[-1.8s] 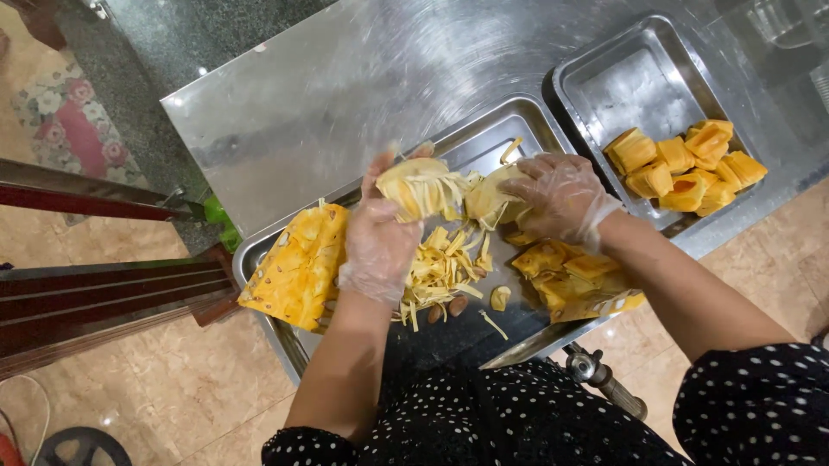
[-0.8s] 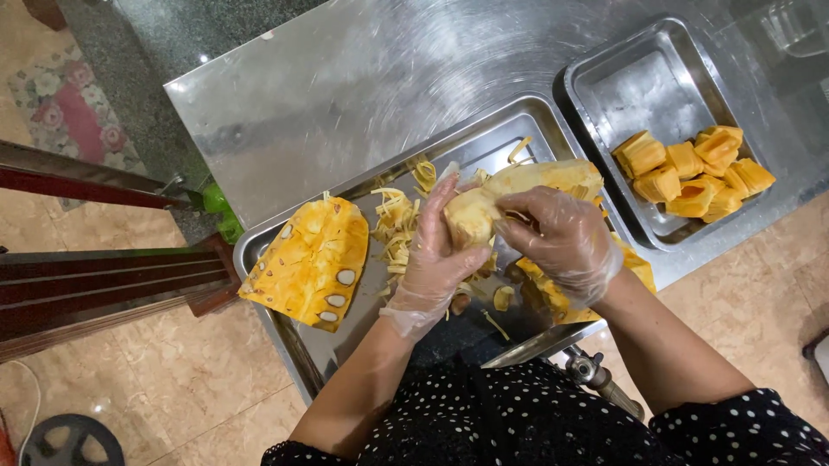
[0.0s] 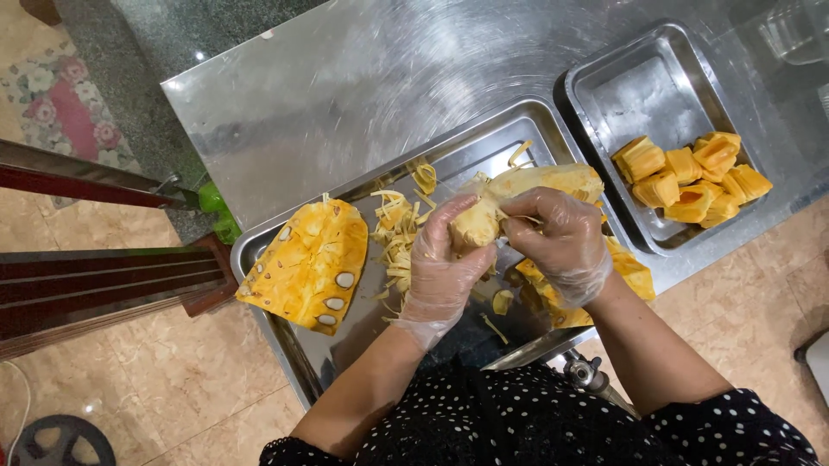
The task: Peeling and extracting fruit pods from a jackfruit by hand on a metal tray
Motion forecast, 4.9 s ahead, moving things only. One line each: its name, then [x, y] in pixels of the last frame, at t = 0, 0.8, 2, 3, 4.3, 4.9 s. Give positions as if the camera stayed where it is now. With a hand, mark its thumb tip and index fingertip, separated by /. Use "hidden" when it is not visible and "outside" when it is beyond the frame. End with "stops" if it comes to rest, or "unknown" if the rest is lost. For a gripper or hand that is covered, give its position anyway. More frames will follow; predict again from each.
yellow jackfruit pod: [474, 223] [442, 213] [448, 223] [449, 225] [465, 229] [452, 219]
left hand: [495, 246]/[473, 197] [437, 213]/[423, 186] [439, 212]/[431, 203] [445, 212]/[433, 203] [466, 252]/[452, 204] [475, 256]/[423, 175]
right hand: [507, 215]/[509, 205] [526, 214]/[539, 202] [466, 230]/[476, 211] [477, 223]/[475, 212] [537, 181]/[541, 167] [487, 220]/[493, 192]

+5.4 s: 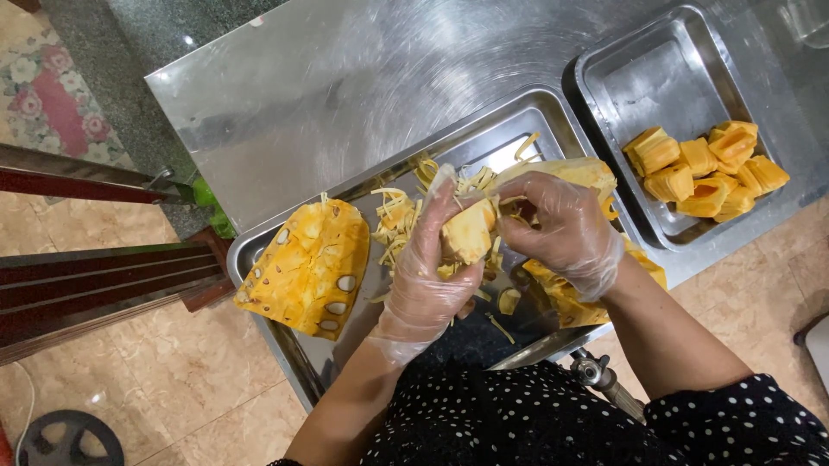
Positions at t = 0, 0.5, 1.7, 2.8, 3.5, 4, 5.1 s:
yellow jackfruit pod: [469, 230] [450, 222] [450, 222] [451, 218] [444, 225] [450, 225] [433, 245]
left hand: [480, 262]/[450, 182] [447, 251]/[413, 177] [441, 235]/[430, 191] [455, 237]/[430, 193] [423, 231]/[426, 196] [431, 237]/[429, 197] [404, 232]/[448, 200]
right hand: [498, 222]/[492, 197] [515, 210]/[503, 186] [480, 230]/[493, 221] [486, 218]/[496, 221] [488, 250]/[492, 234] [478, 234]/[479, 222] [507, 205]/[514, 215]

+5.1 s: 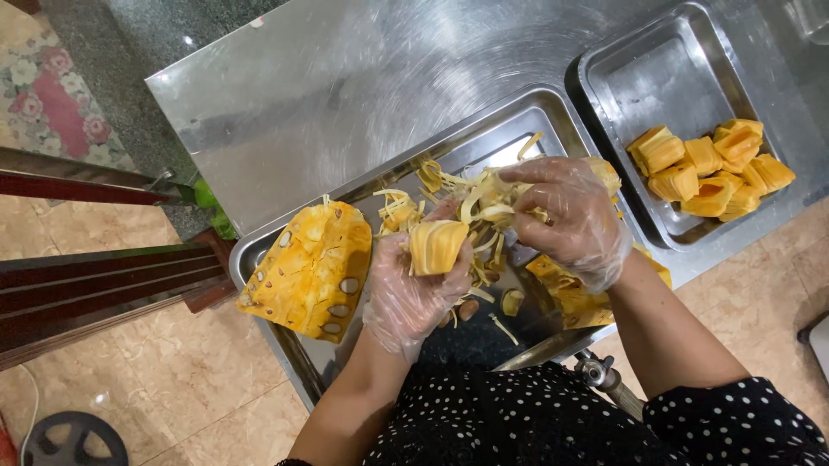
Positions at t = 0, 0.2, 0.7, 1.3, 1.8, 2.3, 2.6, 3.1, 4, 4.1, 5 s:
yellow jackfruit pod: [438, 246] [418, 243] [440, 255] [403, 234] [446, 232] [460, 239] [458, 239] [461, 242] [458, 238] stops
left hand: [408, 233]/[452, 200] [387, 232]/[431, 227] [416, 233]/[444, 217] [388, 228]/[438, 182] [415, 233]/[427, 194] [432, 251]/[446, 192] [437, 242]/[442, 197] [448, 253]/[449, 204] [450, 256]/[439, 215] [449, 253]/[437, 214] [469, 257]/[454, 220]
right hand: [512, 205]/[519, 215] [501, 215]/[515, 227] [493, 213]/[455, 195] [461, 254]/[472, 231] [477, 253]/[473, 220] [486, 228]/[472, 205] [481, 248]/[482, 243] [480, 243]/[491, 235] [481, 227]/[488, 223] [484, 221]/[492, 216] [474, 224]/[481, 222]

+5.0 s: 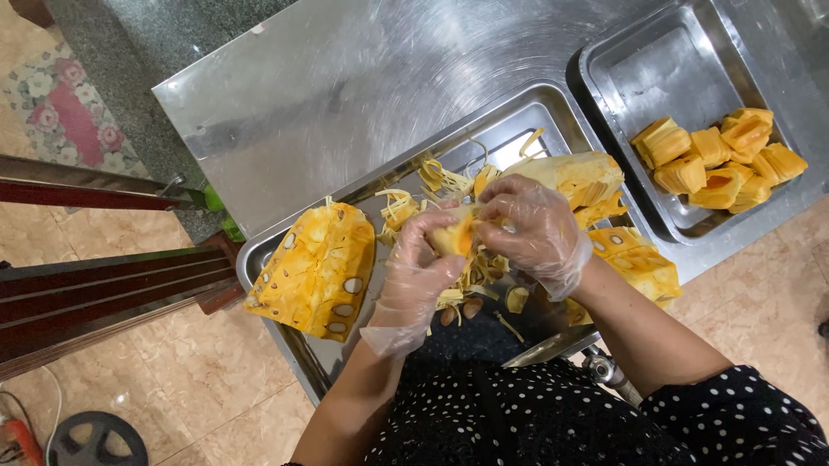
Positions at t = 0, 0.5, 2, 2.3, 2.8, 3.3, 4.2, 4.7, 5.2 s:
yellow jackfruit pod: [455, 234] [437, 228] [449, 228] [447, 227] [450, 225] [452, 218] [456, 222] [453, 219] [448, 213]
left hand: [469, 255]/[454, 219] [437, 251]/[420, 209] [456, 258]/[443, 236] [459, 257]/[444, 229] [458, 259]/[452, 225] [449, 234]/[440, 201] [462, 247]/[451, 212] [461, 243]/[451, 205] [457, 228]/[446, 197]
right hand: [475, 222]/[482, 220] [479, 233]/[479, 233] [470, 248]/[466, 220] [470, 248]/[464, 222] [467, 254]/[465, 228] [488, 232]/[491, 220] [465, 246]/[463, 172] [481, 241]/[463, 173] [498, 234]/[481, 157]

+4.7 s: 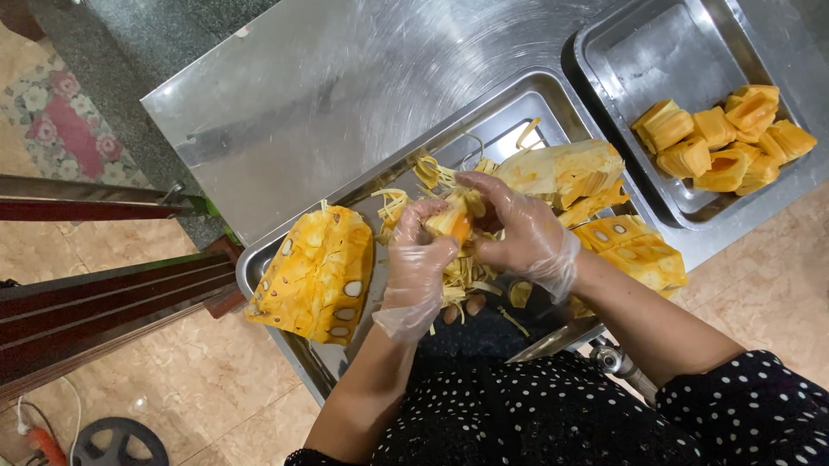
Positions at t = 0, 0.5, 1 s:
right hand: [479, 241]/[458, 171] [496, 235]/[475, 155] [479, 243]/[450, 183]

